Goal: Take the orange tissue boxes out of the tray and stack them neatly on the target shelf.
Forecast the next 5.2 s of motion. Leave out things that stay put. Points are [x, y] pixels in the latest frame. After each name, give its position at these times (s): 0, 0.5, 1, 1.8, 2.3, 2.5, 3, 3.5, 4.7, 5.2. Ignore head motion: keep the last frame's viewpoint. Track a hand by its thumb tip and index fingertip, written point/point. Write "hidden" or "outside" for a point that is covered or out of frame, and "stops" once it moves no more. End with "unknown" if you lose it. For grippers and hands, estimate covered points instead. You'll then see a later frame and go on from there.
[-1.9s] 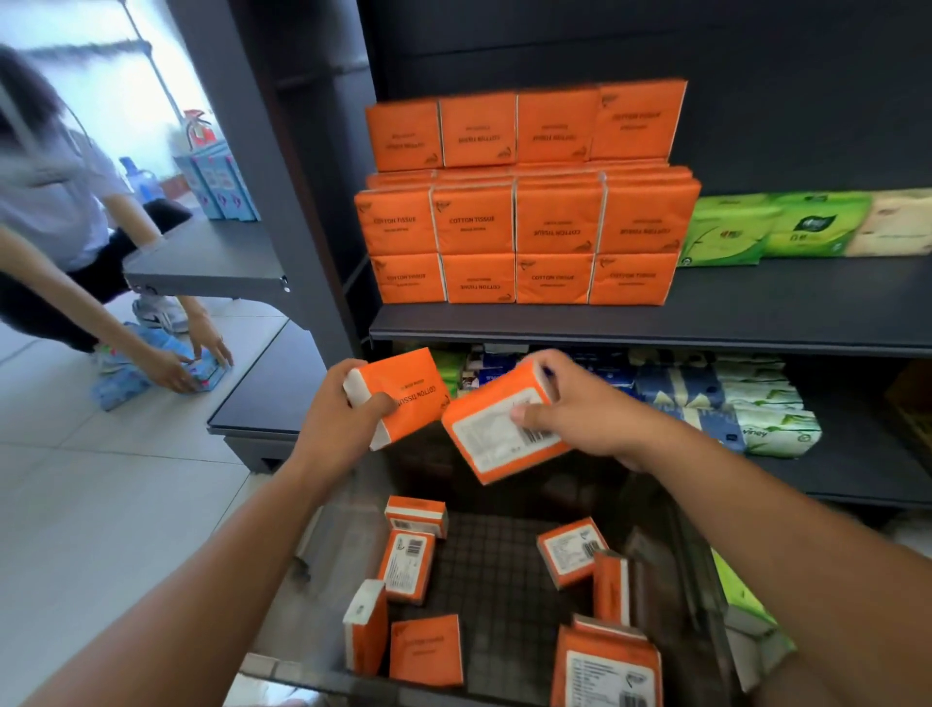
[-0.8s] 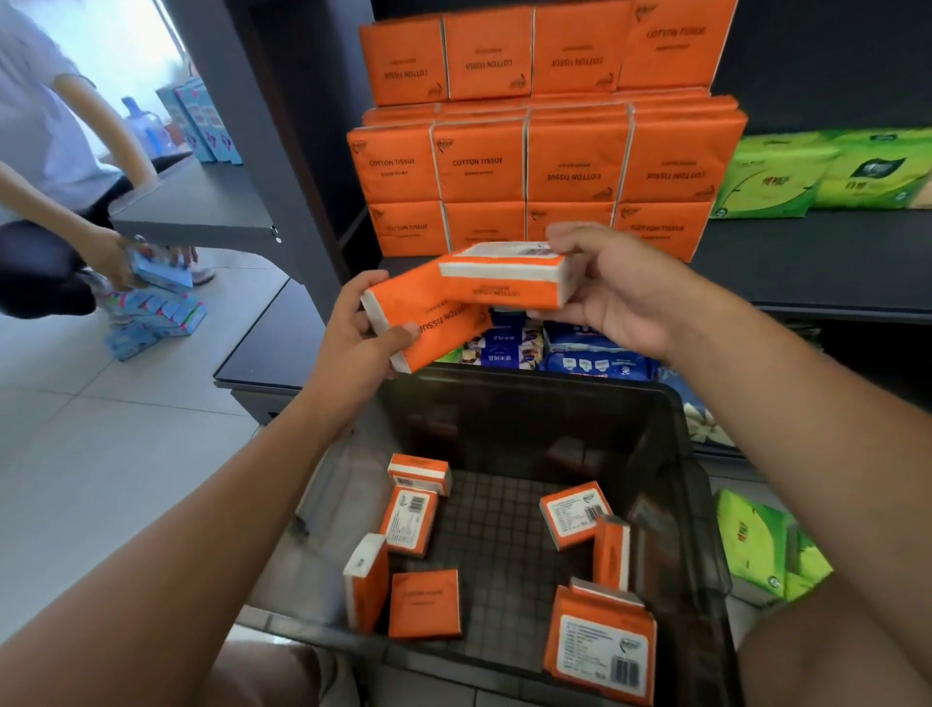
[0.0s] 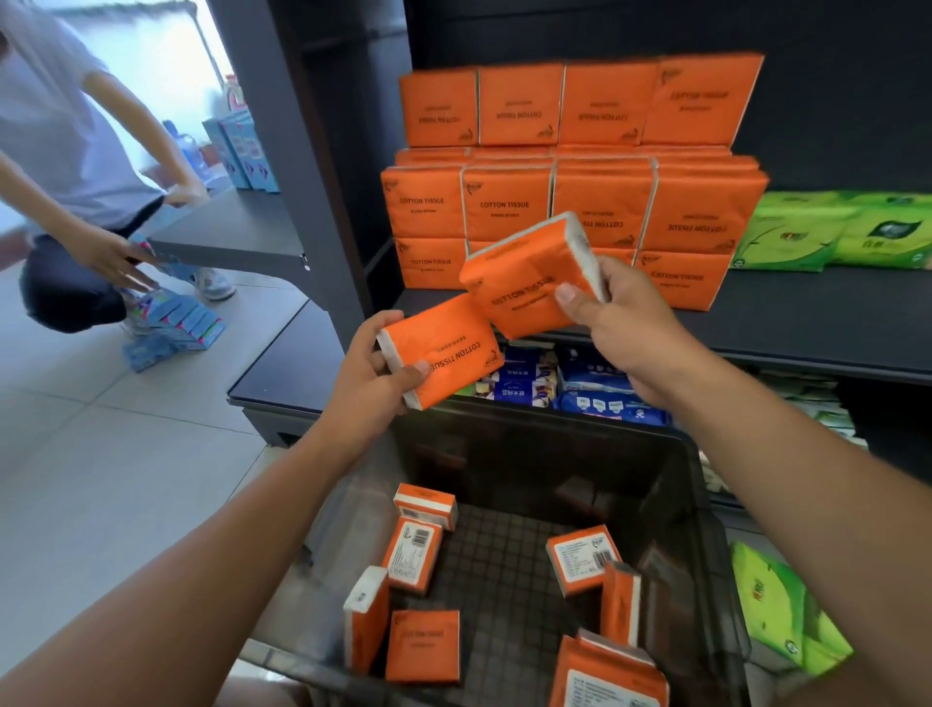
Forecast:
orange tissue pack: [440, 350] [400, 263] [435, 116] [435, 111] [438, 111] [437, 111] [429, 114] [436, 105] [439, 103] hidden
orange tissue pack: [533, 277] [528, 158] [556, 143] [587, 87] [552, 77] [543, 45] [507, 107] [510, 99] [537, 98] hidden
left hand: [430, 357]/[403, 312] [386, 287]/[345, 239] [406, 130]/[390, 72] [407, 109]/[408, 83] [429, 131]/[408, 100] [424, 128]/[399, 95] [419, 133]/[406, 111] [426, 119]/[387, 55] [485, 421]/[467, 376] [468, 527]/[456, 499]
right hand: [552, 285]/[548, 265] [558, 165]/[549, 163] [580, 153]/[596, 110] [598, 130]/[634, 57] [567, 122]/[590, 41] [562, 73]/outside [534, 117]/[526, 67] [551, 117]/[560, 55] [588, 423]/[599, 369] [571, 533]/[573, 498]

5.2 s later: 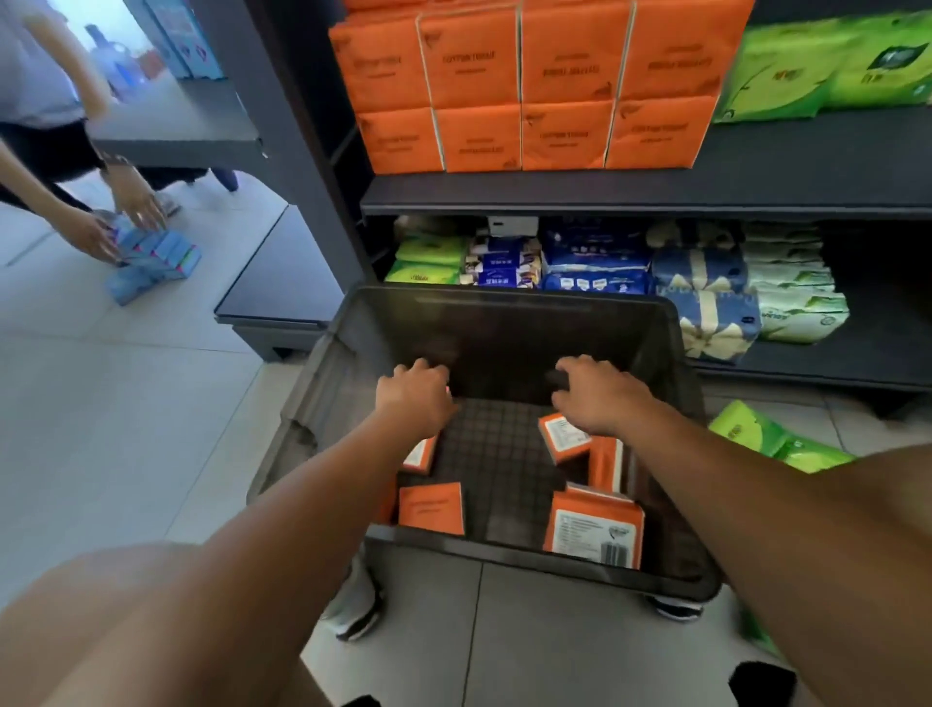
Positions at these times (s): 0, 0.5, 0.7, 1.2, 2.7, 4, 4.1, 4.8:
orange tissue pack: [433, 509] [433, 509] [433, 509] [436, 510] [477, 439] [430, 405] [419, 396] [408, 231]
orange tissue pack: [568, 434] [568, 434] [568, 434] [569, 432] [585, 437] [546, 384] [540, 366] [539, 172]
left hand: [457, 399]/[445, 378] [446, 481]/[442, 460] [443, 497]/[442, 474] [417, 516]/[429, 491] [474, 450]/[466, 434] [418, 418]/[413, 396] [407, 405]/[401, 384] [399, 232]/[381, 200]
right hand: [553, 392]/[556, 365] [535, 422]/[536, 417] [542, 420]/[544, 413] [546, 421]/[550, 416] [551, 456]/[541, 412] [539, 367]/[534, 345] [540, 347]/[529, 325] [564, 137]/[550, 84]

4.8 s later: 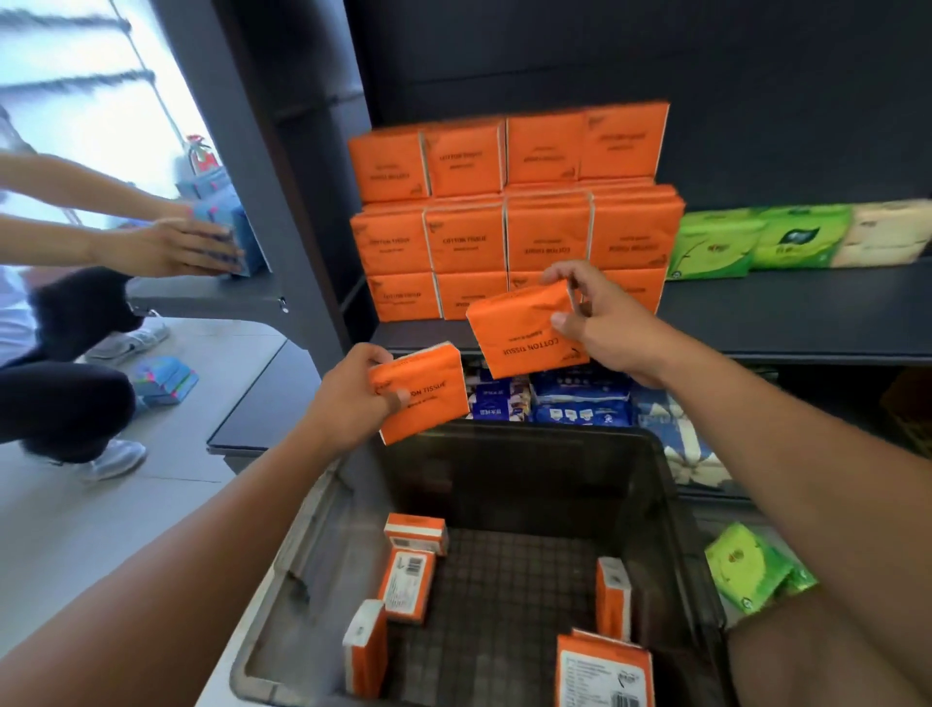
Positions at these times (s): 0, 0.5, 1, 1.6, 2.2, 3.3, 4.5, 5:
orange tissue pack: [419, 392] [409, 273] [494, 150] [550, 141] [543, 157] [551, 149] [543, 155] [543, 155]
orange tissue pack: [527, 329] [552, 265] [606, 181] [626, 161] [639, 130] [632, 141] [627, 150] [627, 150]
left hand: [408, 386]/[393, 359] [394, 277]/[384, 237] [481, 149]/[475, 107] [541, 130]/[540, 102] [539, 156]/[534, 111] [553, 142]/[534, 99] [461, 485]/[446, 436] [404, 555]/[397, 539]
right hand: [550, 313]/[536, 278] [581, 247]/[574, 207] [638, 163]/[637, 123] [661, 144]/[660, 108] [669, 119]/[680, 79] [637, 159]/[655, 92] [572, 491]/[570, 432] [545, 515]/[543, 485]

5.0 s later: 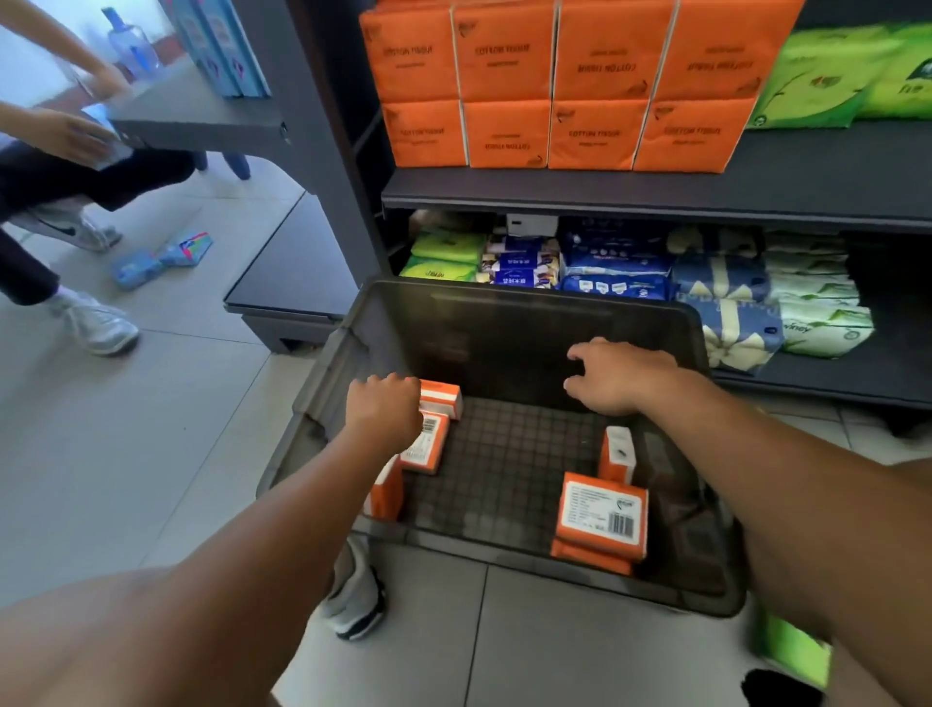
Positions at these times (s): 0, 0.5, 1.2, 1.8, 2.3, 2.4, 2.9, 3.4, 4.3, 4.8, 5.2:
orange tissue pack: [386, 490] [386, 490] [404, 481] [464, 341] [463, 299] [454, 291] [393, 232] [351, 174] outside outside outside
orange tissue pack: [603, 515] [603, 515] [603, 515] [590, 501] [590, 494] [583, 489] [513, 386] [501, 209] outside outside outside
left hand: [419, 408]/[412, 395] [400, 464]/[399, 448] [421, 482]/[414, 434] [447, 381]/[433, 306] [458, 326]/[431, 257] [451, 320]/[421, 250] [400, 257]/[345, 185] [360, 209]/[282, 135] outside outside outside
right hand: [566, 377]/[566, 351] [567, 395]/[569, 383] [578, 445]/[588, 448] [625, 549]/[595, 470] [614, 491]/[586, 461] [615, 501]/[587, 457] [530, 384]/[525, 360] [534, 192]/[528, 180] outside outside outside

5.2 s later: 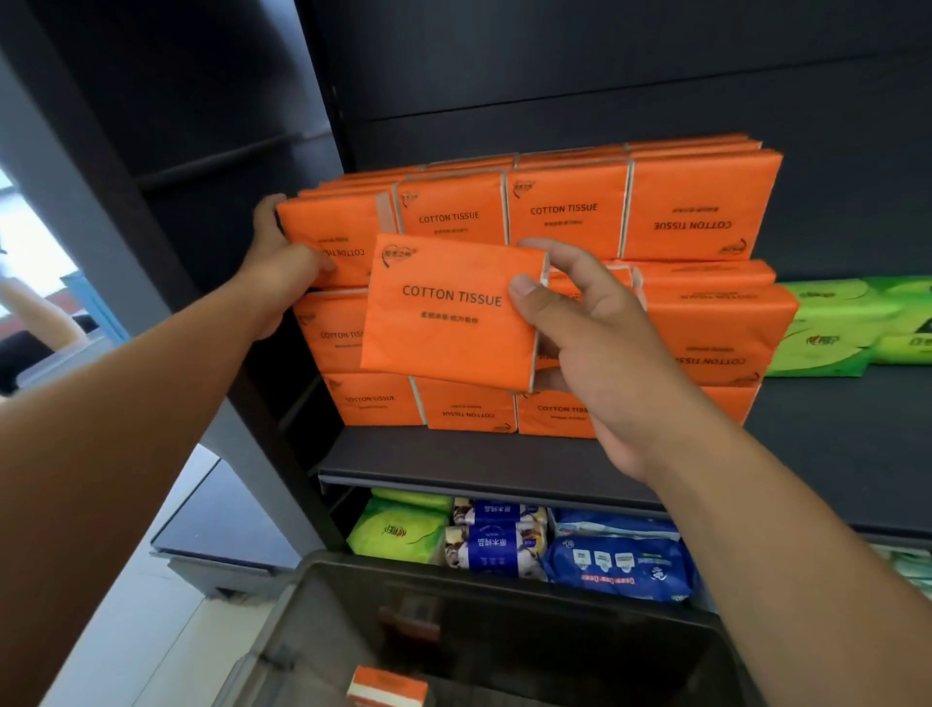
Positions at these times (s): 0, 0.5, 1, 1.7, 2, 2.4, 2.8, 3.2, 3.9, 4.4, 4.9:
orange tissue pack: [454, 311] [487, 357] [475, 443] [488, 214] [466, 220] [448, 234] stops
left hand: [330, 266]/[289, 202] [326, 268]/[283, 191] [247, 412]/[270, 349] [220, 518]/[239, 456] [246, 509]/[266, 445] [236, 510]/[261, 447] [277, 542]/[304, 477] [354, 633]/[373, 572] outside/[365, 705] outside outside/[416, 673]
right hand: [512, 281]/[506, 243] [553, 317]/[543, 279] [551, 383]/[530, 339] [541, 175]/[526, 132] [522, 197]/[491, 159] [488, 204]/[483, 161] [477, 258]/[486, 183] [485, 505]/[475, 415] outside outside outside

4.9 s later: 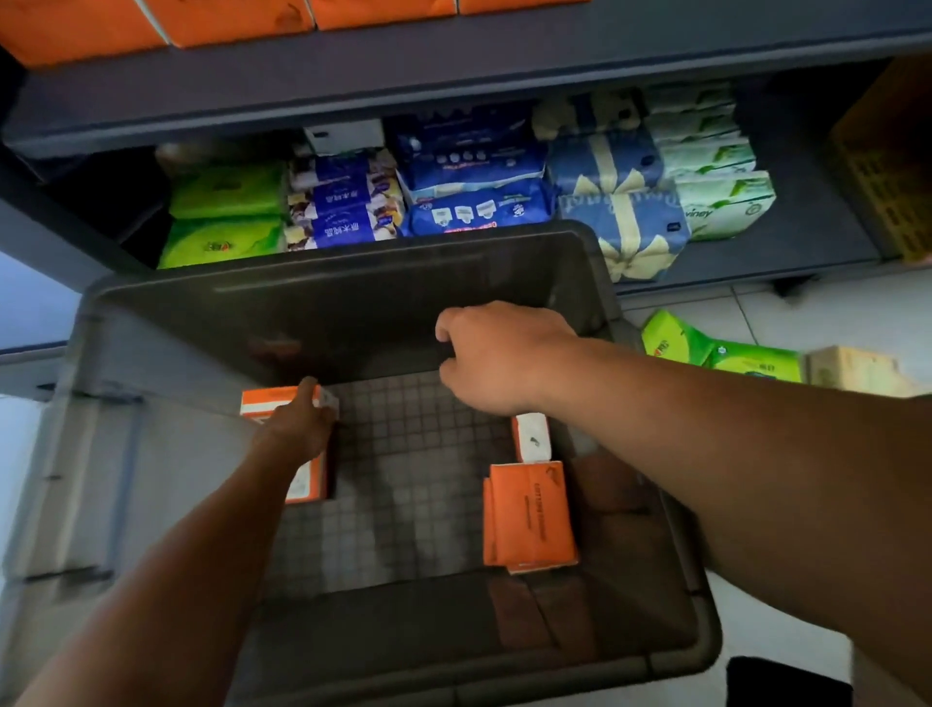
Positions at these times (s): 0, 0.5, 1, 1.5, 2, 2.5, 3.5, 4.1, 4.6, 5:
orange tissue pack: [288, 405] [325, 416] [310, 440] [279, 418] [213, 397] [85, 328] outside hidden outside outside
orange tissue pack: [533, 515] [533, 515] [533, 515] [539, 555] [492, 544] [262, 375] hidden hidden hidden outside
left hand: [331, 406]/[308, 382] [326, 405]/[314, 398] [282, 421]/[283, 391] [253, 395]/[250, 365] [167, 370]/[182, 329] outside unknown
right hand: [436, 362]/[436, 343] [460, 400]/[458, 388] [494, 490]/[473, 448] [514, 543]/[490, 482] [487, 516]/[488, 473] [324, 321]/[341, 238] outside unknown

